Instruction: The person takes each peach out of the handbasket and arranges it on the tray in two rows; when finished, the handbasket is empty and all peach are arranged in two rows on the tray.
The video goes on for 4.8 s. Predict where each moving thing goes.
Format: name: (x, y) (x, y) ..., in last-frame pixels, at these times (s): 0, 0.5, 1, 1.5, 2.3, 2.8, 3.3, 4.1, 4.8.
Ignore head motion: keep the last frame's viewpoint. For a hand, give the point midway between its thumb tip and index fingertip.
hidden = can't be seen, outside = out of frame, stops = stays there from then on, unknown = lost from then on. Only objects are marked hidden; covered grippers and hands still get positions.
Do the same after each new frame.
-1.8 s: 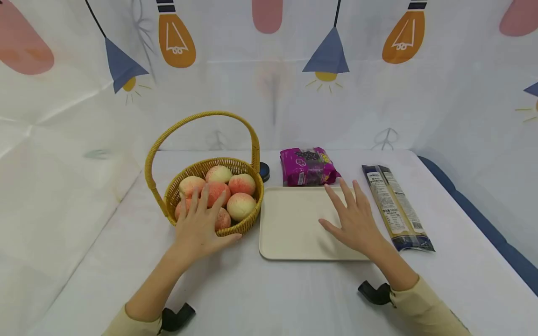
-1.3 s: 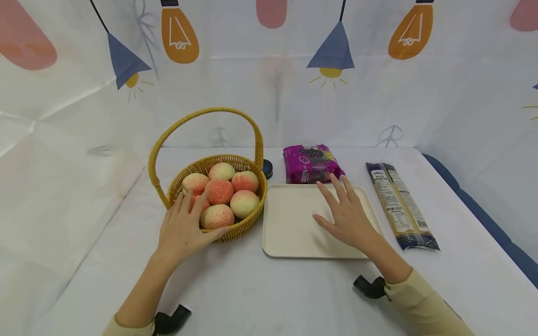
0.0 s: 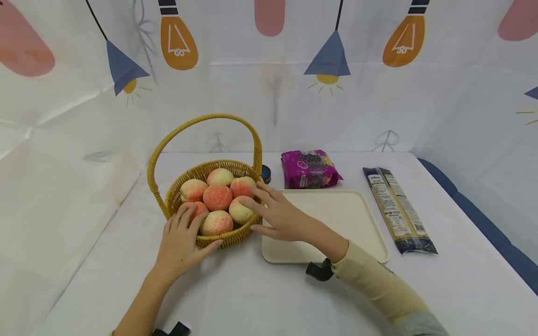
pale yellow peach with pink blush: (242, 210) (242, 210) (242, 210) (242, 212) (242, 211) (244, 207) (242, 206) (242, 205) (247, 193)
right hand: (246, 218) (237, 229) (241, 219) (241, 221) (236, 223) (239, 218) (235, 214) (235, 211) (240, 200)

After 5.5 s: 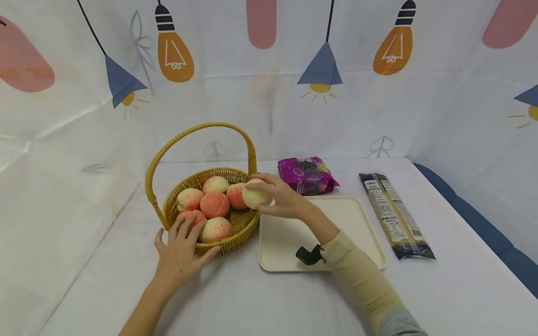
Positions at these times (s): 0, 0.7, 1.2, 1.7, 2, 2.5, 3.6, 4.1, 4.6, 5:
pale yellow peach with pink blush: (257, 194) (284, 195) (307, 196) (325, 201) (331, 202) (338, 205) (343, 207) (342, 204) (343, 208) (343, 209)
right hand: (252, 200) (280, 198) (302, 201) (321, 202) (327, 202) (335, 203) (338, 205) (337, 202) stops

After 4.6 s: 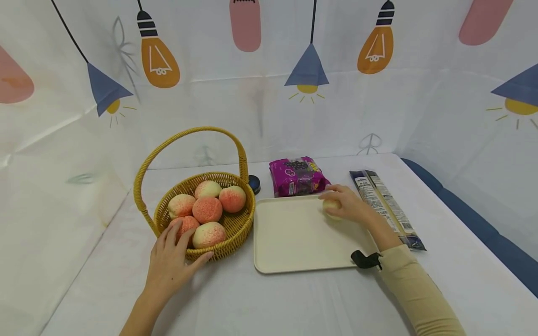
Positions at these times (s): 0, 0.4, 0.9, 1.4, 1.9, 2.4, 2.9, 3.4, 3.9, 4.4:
right hand: (326, 206) (326, 203) (327, 206) (325, 206) (304, 205) (274, 209) (245, 214) (222, 218) (211, 219) (204, 220)

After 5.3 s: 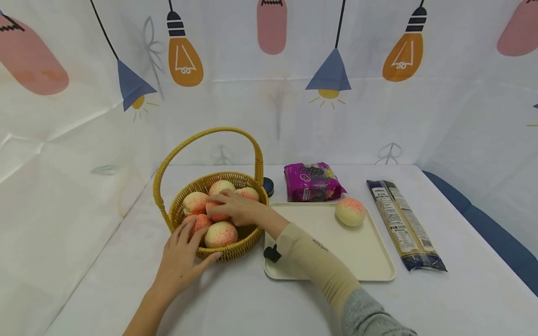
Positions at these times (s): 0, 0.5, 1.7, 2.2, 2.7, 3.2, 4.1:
pink-red peach: (219, 209) (220, 205) (242, 204) (253, 202) (267, 198) (289, 199) (315, 207)
right hand: (215, 217) (214, 215) (236, 217) (249, 214) (261, 210) (282, 209) (307, 214)

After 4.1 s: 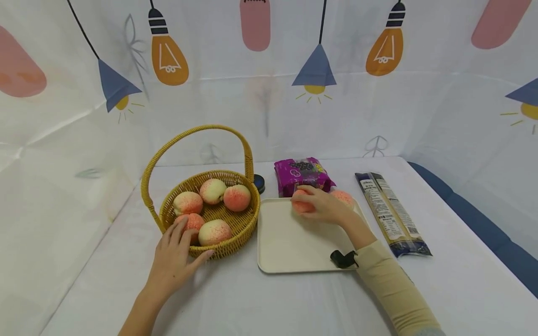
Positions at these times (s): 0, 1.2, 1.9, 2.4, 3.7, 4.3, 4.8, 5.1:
cream and red speckled peach: (215, 232) (215, 232) (215, 232) (215, 232) (215, 232) (214, 211) stops
right hand: (299, 209) (294, 205) (245, 219) (202, 250) (226, 216) (213, 222) (210, 223) (208, 224)

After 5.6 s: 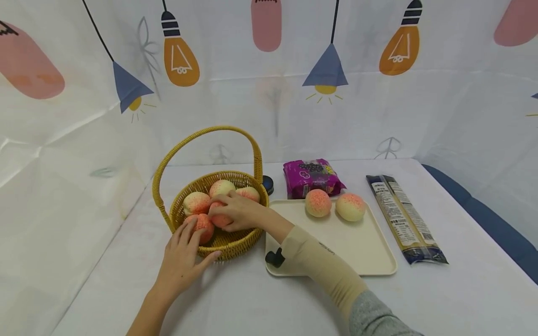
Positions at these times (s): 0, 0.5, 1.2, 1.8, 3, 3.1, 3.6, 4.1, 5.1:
cream and red speckled peach: (222, 214) (226, 208) (243, 203) (273, 194) (288, 201) stops
right hand: (215, 225) (218, 219) (234, 211) (266, 202) (281, 209) (281, 210) (281, 210) (277, 206) (241, 209)

